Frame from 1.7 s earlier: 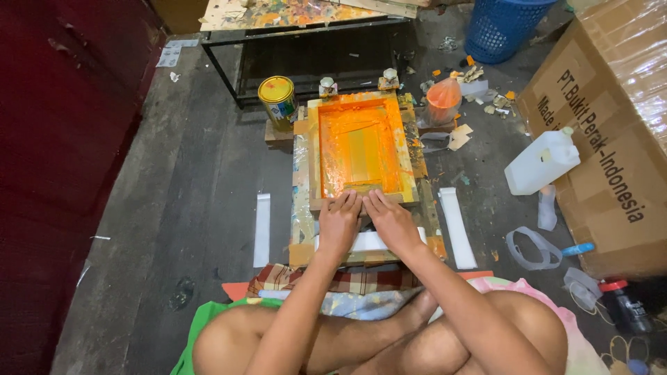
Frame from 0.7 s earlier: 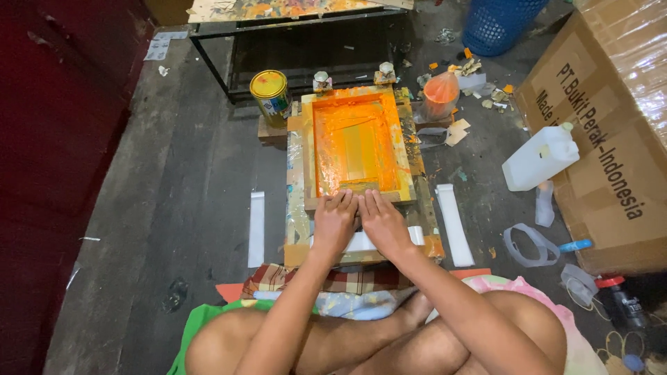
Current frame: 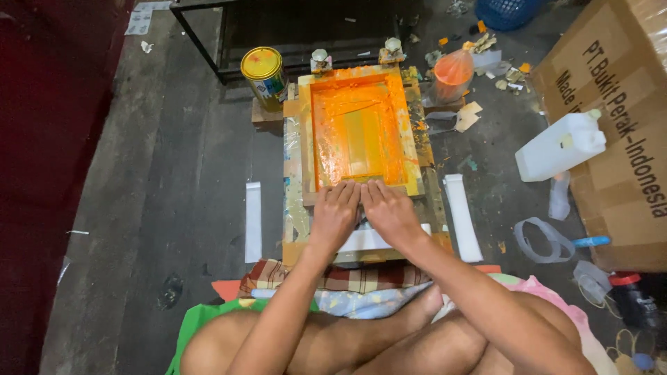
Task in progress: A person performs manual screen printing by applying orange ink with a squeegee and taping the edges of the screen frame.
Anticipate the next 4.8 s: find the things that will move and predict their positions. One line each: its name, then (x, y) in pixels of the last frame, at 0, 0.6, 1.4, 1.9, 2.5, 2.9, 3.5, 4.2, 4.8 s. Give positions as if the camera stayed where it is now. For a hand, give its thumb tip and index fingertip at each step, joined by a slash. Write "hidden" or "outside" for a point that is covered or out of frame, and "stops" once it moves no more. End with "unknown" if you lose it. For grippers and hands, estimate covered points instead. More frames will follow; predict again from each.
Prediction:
wooden squeegee: (361, 192) (354, 132) (355, 124) (361, 172) (361, 196) (361, 198) (359, 192) stops
left hand: (358, 200)/(362, 182) (350, 139)/(354, 124) (346, 127)/(349, 122) (346, 178)/(346, 179) (343, 200)/(348, 196) (355, 206)/(359, 192) (357, 217)/(358, 190) (360, 214)/(358, 190) (357, 203)/(360, 186)
right hand: (369, 190)/(362, 185) (362, 132)/(357, 124) (366, 123)/(358, 121) (381, 179)/(374, 179) (377, 199)/(372, 197) (371, 205)/(366, 200) (362, 215)/(363, 191) (372, 207)/(362, 191) (372, 206)/(363, 189)

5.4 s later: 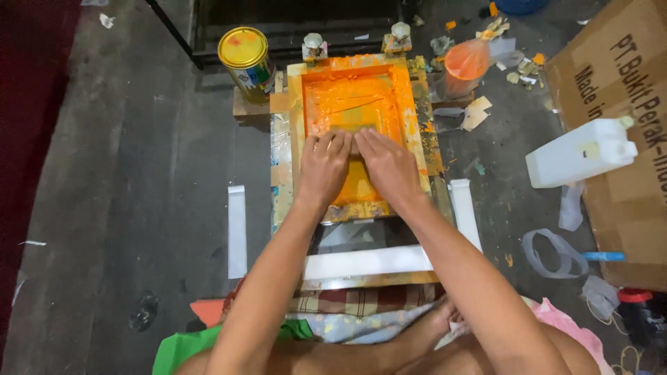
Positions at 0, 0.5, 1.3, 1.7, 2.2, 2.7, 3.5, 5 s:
wooden squeegee: (353, 143) (350, 114) (363, 204) (362, 214) (362, 222) (360, 218) (360, 218) (349, 116)
left hand: (346, 143)/(350, 132) (342, 111)/(347, 105) (350, 210)/(348, 205) (348, 213)/(353, 213) (358, 228)/(361, 226) (360, 237)/(360, 216) (360, 239)/(360, 218) (334, 118)/(341, 106)
right hand: (368, 148)/(357, 134) (365, 116)/(354, 104) (386, 219)/(374, 210) (388, 225)/(375, 217) (385, 232)/(369, 213) (384, 234)/(367, 216) (382, 235)/(366, 214) (368, 123)/(352, 106)

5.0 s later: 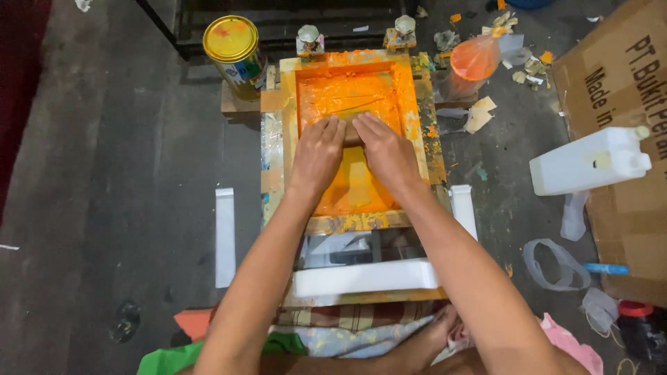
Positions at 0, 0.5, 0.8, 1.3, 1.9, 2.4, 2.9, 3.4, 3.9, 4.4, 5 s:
wooden squeegee: (350, 130) (353, 145) (359, 193) (362, 231) (365, 248) (361, 243) (362, 239) (362, 237) (359, 237) (363, 227) (353, 139)
left hand: (335, 132)/(342, 119) (340, 145)/(343, 150) (343, 198)/(343, 199) (348, 239)/(349, 228) (355, 254)/(357, 255) (353, 266)/(359, 240) (352, 270)/(360, 242) (352, 269)/(361, 244) (353, 265)/(361, 239) (350, 236)/(359, 217) (342, 139)/(351, 127)
right hand: (371, 138)/(354, 120) (377, 151)/(359, 139) (383, 205)/(368, 198) (387, 250)/(374, 234) (388, 265)/(371, 252) (386, 262)/(367, 246) (383, 261)/(365, 240) (379, 261)/(367, 236) (374, 257)/(366, 233) (381, 231)/(369, 216) (366, 140)/(355, 127)

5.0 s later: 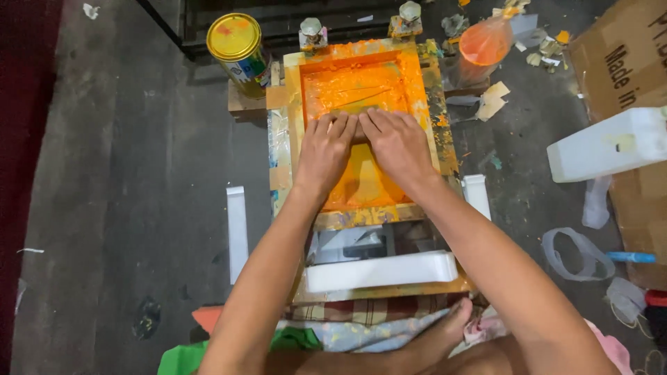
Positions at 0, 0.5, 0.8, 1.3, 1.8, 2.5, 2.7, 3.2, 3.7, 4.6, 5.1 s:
wooden squeegee: (359, 126) (361, 129) (366, 182) (366, 225) (368, 237) (368, 231) (370, 230) (368, 229) (368, 226) (361, 150) (359, 115)
left hand: (348, 127)/(356, 114) (348, 130)/(354, 122) (350, 185)/(357, 184) (352, 231)/(355, 226) (360, 242)/(365, 230) (370, 253)/(367, 228) (370, 254)/(368, 227) (369, 255)/(369, 228) (362, 247)/(366, 223) (352, 151)/(357, 141) (352, 111)/(355, 102)
right hand: (372, 127)/(361, 114) (376, 124)/(366, 119) (388, 186)/(374, 180) (397, 235)/(377, 227) (390, 246)/(377, 242) (386, 246)/(371, 228) (389, 247)/(372, 229) (389, 246)/(372, 228) (386, 243)/(371, 224) (377, 160)/(364, 137) (370, 121)/(361, 102)

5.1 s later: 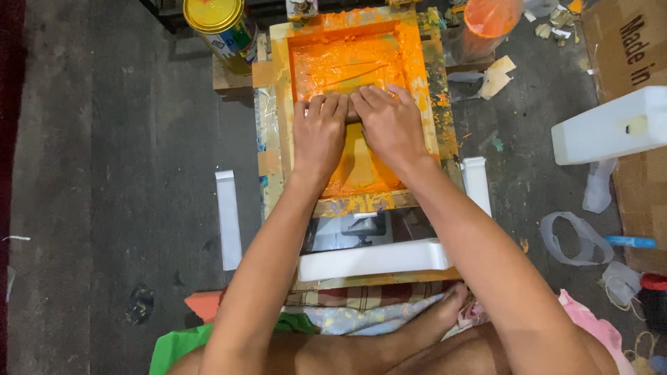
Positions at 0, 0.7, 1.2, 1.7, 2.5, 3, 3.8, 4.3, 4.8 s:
wooden squeegee: (350, 107) (359, 200) (363, 221) (363, 231) (361, 221) (359, 222) (359, 222) (362, 204) (350, 116)
left hand: (343, 104)/(346, 95) (347, 204)/(347, 205) (351, 224)/(355, 221) (360, 249)/(364, 241) (360, 245)/(360, 222) (358, 248)/(359, 226) (352, 238)/(358, 219) (353, 216)/(356, 197) (341, 116)/(344, 104)
right hand: (362, 113)/(353, 93) (379, 215)/(372, 203) (383, 228)/(376, 228) (383, 239)/(366, 217) (382, 239)/(364, 217) (380, 238)/(363, 216) (376, 238)/(364, 213) (378, 210)/(363, 191) (368, 121)/(355, 103)

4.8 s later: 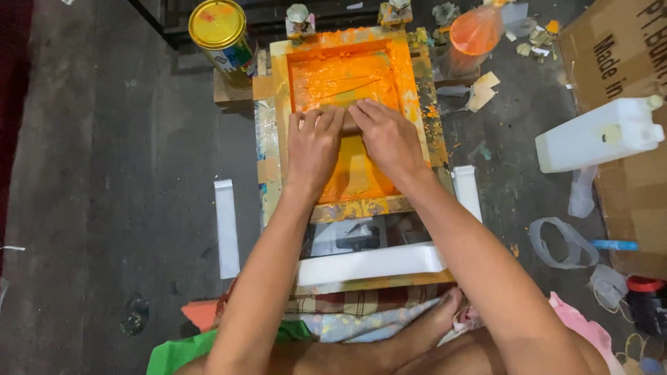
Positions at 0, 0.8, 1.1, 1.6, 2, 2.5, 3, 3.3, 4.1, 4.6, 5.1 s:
wooden squeegee: (348, 120) (355, 173) (360, 209) (362, 221) (361, 229) (360, 227) (359, 226) (359, 226) (357, 225) (360, 224) (350, 144)
left hand: (340, 120)/(343, 108) (343, 176)/(346, 178) (345, 210)/(345, 213) (347, 226)/(352, 228) (354, 245)/(357, 234) (352, 246)/(358, 231) (351, 245)/(358, 228) (351, 243)/(359, 227) (350, 247)/(357, 227) (349, 229)/(355, 212) (338, 146)/(344, 134)
right hand: (365, 125)/(353, 108) (378, 177)/(361, 169) (382, 221)/(369, 210) (384, 228)/(366, 217) (383, 240)/(364, 225) (380, 235)/(362, 217) (382, 237)/(362, 218) (382, 237)/(362, 218) (376, 243)/(363, 218) (376, 231)/(362, 210) (371, 151)/(354, 133)

